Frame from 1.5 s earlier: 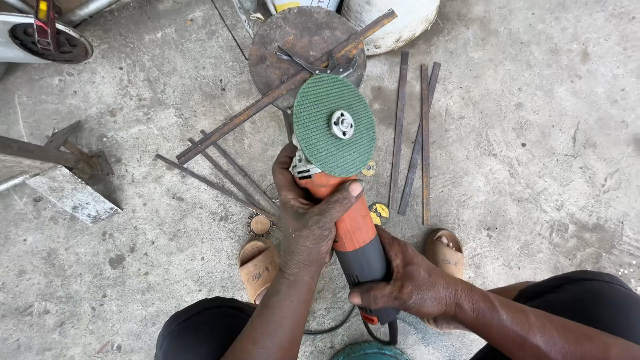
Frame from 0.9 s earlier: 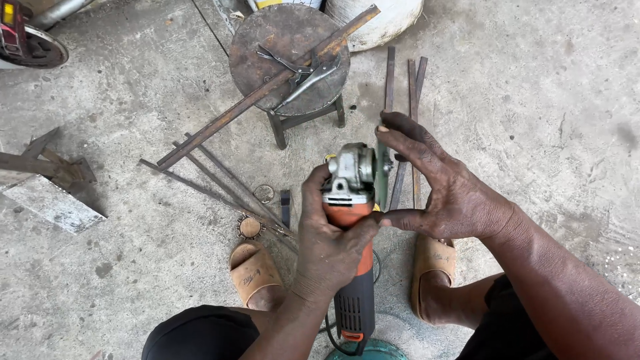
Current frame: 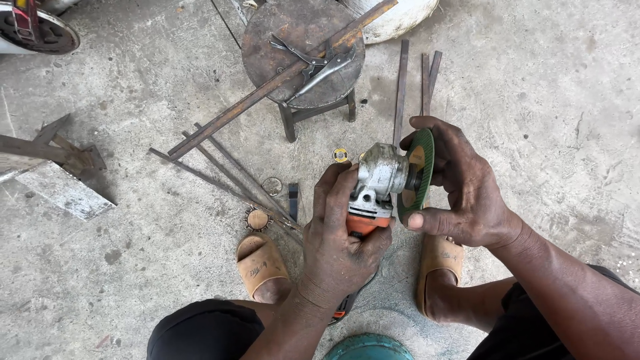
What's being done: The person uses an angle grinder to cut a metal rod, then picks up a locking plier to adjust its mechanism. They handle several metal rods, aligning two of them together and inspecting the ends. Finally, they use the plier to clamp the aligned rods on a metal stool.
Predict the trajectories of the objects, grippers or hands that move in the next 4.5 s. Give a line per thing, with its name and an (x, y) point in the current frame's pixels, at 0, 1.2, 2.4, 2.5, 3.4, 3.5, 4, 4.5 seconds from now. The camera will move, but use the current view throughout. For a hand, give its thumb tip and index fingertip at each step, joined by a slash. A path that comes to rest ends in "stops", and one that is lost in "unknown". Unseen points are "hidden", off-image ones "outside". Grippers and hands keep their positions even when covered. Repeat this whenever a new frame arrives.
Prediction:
orange and black angle grinder with green disc: (364, 222) (362, 238) stops
silver locking pliers: (318, 68) (318, 68) (318, 68) (318, 68) (318, 68) (318, 68) (318, 68) (328, 58)
left hand: (383, 226)/(355, 167) (227, 166)/(215, 151) (389, 281)/(375, 250) (386, 276)/(370, 249) (296, 105)/(293, 92) (304, 107)/(296, 91) (295, 109)/(291, 105) (301, 90)/(301, 90)
right hand: (411, 223)/(417, 122) (367, 265)/(377, 253) (385, 223)/(386, 217) (383, 214)/(384, 209) (398, 154)/(392, 146) (396, 159)/(391, 148) (396, 171)/(390, 154) (392, 173)/(387, 155)

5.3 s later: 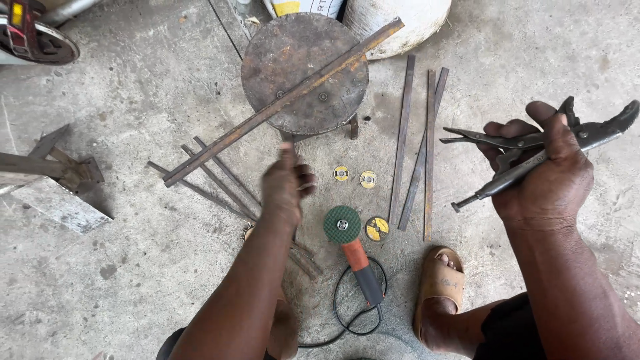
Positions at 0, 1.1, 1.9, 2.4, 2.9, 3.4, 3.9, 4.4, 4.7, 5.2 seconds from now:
silver locking pliers: (540, 148) (421, 184) (338, 163) (337, 163) (336, 166) (331, 165) (334, 166) stops
left hand: (290, 146)/(302, 158) (432, 225)/(427, 215) (381, 212)/(375, 198) (379, 214)/(377, 201) (377, 216)/(375, 202) (373, 215)/(370, 200) (375, 217)/(372, 203) (375, 218)/(372, 204) (374, 217)/(371, 201) (374, 220)/(371, 211)
right hand: (555, 116)/(532, 110) (420, 157)/(385, 158) (445, 180)/(430, 159) (452, 162)/(426, 184) (435, 188)/(428, 177) (449, 166)/(430, 193) (436, 182)/(430, 189) (444, 176)/(422, 178) (440, 171)/(419, 185) (446, 158)/(426, 208)

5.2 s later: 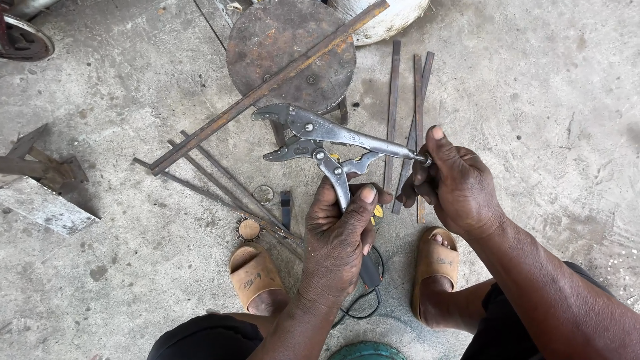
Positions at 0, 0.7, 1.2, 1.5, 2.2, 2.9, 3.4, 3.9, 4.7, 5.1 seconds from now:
silver locking pliers: (329, 142) (326, 139) (321, 136) (319, 148) (308, 174) (301, 180) (290, 195) (309, 177) (309, 177) (301, 175)
left hand: (369, 190)/(365, 183) (362, 186)/(362, 183) (355, 199)/(315, 140) (353, 186)/(345, 139) (316, 166)/(332, 141) (299, 164)/(319, 148) (297, 161)/(311, 163) (317, 167)/(319, 126) (309, 168)/(323, 134) (302, 165)/(315, 134)
right hand: (436, 126)/(419, 179) (431, 148)/(414, 157) (404, 167)/(401, 184) (413, 166)/(406, 183) (412, 177)/(408, 178) (387, 188)/(385, 201) (372, 197)/(368, 220) (408, 161)/(402, 170) (405, 143)/(404, 202) (405, 155)/(392, 186)

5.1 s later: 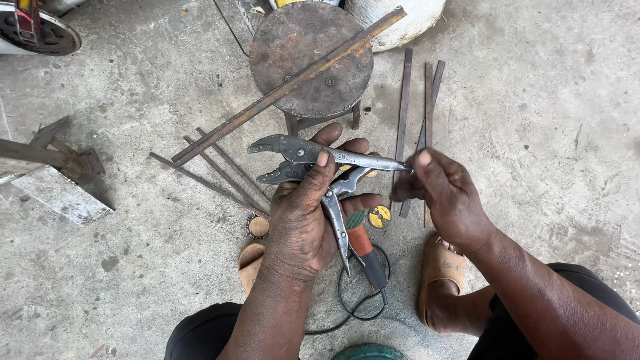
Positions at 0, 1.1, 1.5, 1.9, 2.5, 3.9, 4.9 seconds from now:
silver locking pliers: (323, 170) (322, 170) (322, 169) (326, 167) (313, 185) (319, 187) (341, 192)
left hand: (327, 159)/(338, 131) (318, 152)/(336, 135) (316, 149)/(336, 136) (321, 148)/(340, 135) (318, 152)/(318, 148) (322, 161)/(328, 153) (367, 176)/(366, 171)
right hand: (424, 154)/(409, 184) (408, 168)/(400, 184) (408, 154)/(409, 201) (411, 151)/(411, 196) (391, 194)/(383, 211) (385, 227)/(380, 219) (370, 243)/(373, 233)

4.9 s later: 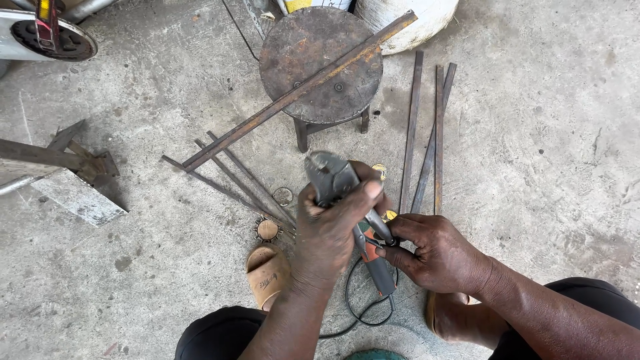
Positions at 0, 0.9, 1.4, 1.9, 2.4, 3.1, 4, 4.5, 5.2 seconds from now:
silver locking pliers: (350, 200) (384, 168) (377, 138) (367, 115) (355, 102) (351, 98) stops
pair of rusty metal rods: (299, 91) (299, 91) (299, 91) (301, 95) (304, 99) (292, 102) (366, 233) (424, 248) (333, 171)
left hand: (377, 187)/(376, 182) (406, 207)/(402, 204) (352, 155)/(344, 160) (250, 137)/(253, 136) (254, 130)/(260, 127) (196, 97)/(211, 97) (365, 226)/(367, 207) (408, 252)/(409, 228) (351, 187)/(341, 170)
right hand: (379, 252)/(382, 241) (409, 195)/(413, 184) (398, 152)/(399, 137) (390, 122)/(390, 113) (381, 95)/(370, 84) (475, 92)/(485, 50) (425, 336)/(421, 319) (465, 188)/(454, 185) (408, 258)/(411, 220)

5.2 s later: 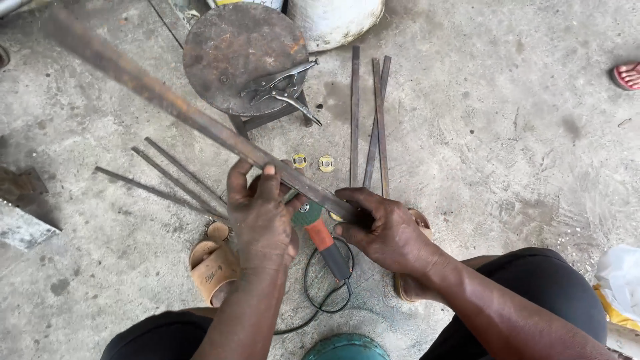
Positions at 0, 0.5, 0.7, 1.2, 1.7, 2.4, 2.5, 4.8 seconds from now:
pair of rusty metal rods: (245, 150) (218, 147) (200, 160) (198, 191) (212, 201) (192, 201) (190, 202) (299, 206)
left hand: (271, 167)/(262, 152) (174, 152)/(185, 145) (83, 147)/(95, 124) (3, 180)/(36, 143) outside outside outside (144, 184)/(146, 174)
right hand: (336, 230)/(335, 194) (350, 211)/(348, 196) (363, 223)/(360, 204) (372, 234)/(368, 214) (384, 237)/(378, 214) (376, 232)/(378, 209) (376, 234)/(377, 211) (328, 221)/(327, 216)

